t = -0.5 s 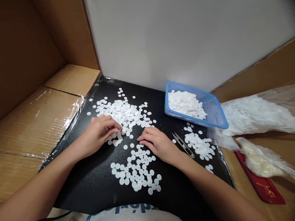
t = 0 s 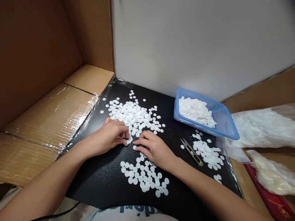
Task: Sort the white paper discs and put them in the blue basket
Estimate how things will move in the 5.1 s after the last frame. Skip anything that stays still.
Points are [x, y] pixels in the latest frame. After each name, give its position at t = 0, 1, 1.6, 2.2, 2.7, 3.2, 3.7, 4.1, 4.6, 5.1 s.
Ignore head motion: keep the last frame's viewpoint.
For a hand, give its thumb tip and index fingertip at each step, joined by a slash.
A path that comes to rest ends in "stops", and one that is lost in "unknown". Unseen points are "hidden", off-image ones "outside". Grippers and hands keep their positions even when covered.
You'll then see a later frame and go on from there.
white paper disc: hidden hidden hidden [132, 143] [131, 146] [131, 146] [132, 148] [133, 152] stops
white paper disc: hidden hidden hidden hidden hidden hidden [137, 134] [137, 140] [140, 142] [140, 142]
left hand: [126, 141]/[126, 140] [135, 150]/[134, 153] [130, 144]/[129, 142] [129, 144]/[127, 148] [120, 139]/[119, 141] [125, 141]/[123, 144] [131, 147]/[131, 148] [124, 133]/[126, 137] [128, 135]/[129, 139] [132, 139]/[131, 138]
right hand: [135, 147]/[133, 145] [171, 141]/[164, 142] [145, 147]/[140, 149] [142, 149]/[142, 149] [131, 154]/[129, 148] [136, 144]/[134, 144] [140, 137]/[137, 134] [137, 139]/[138, 142] [144, 138]/[142, 138] [140, 138]/[140, 137]

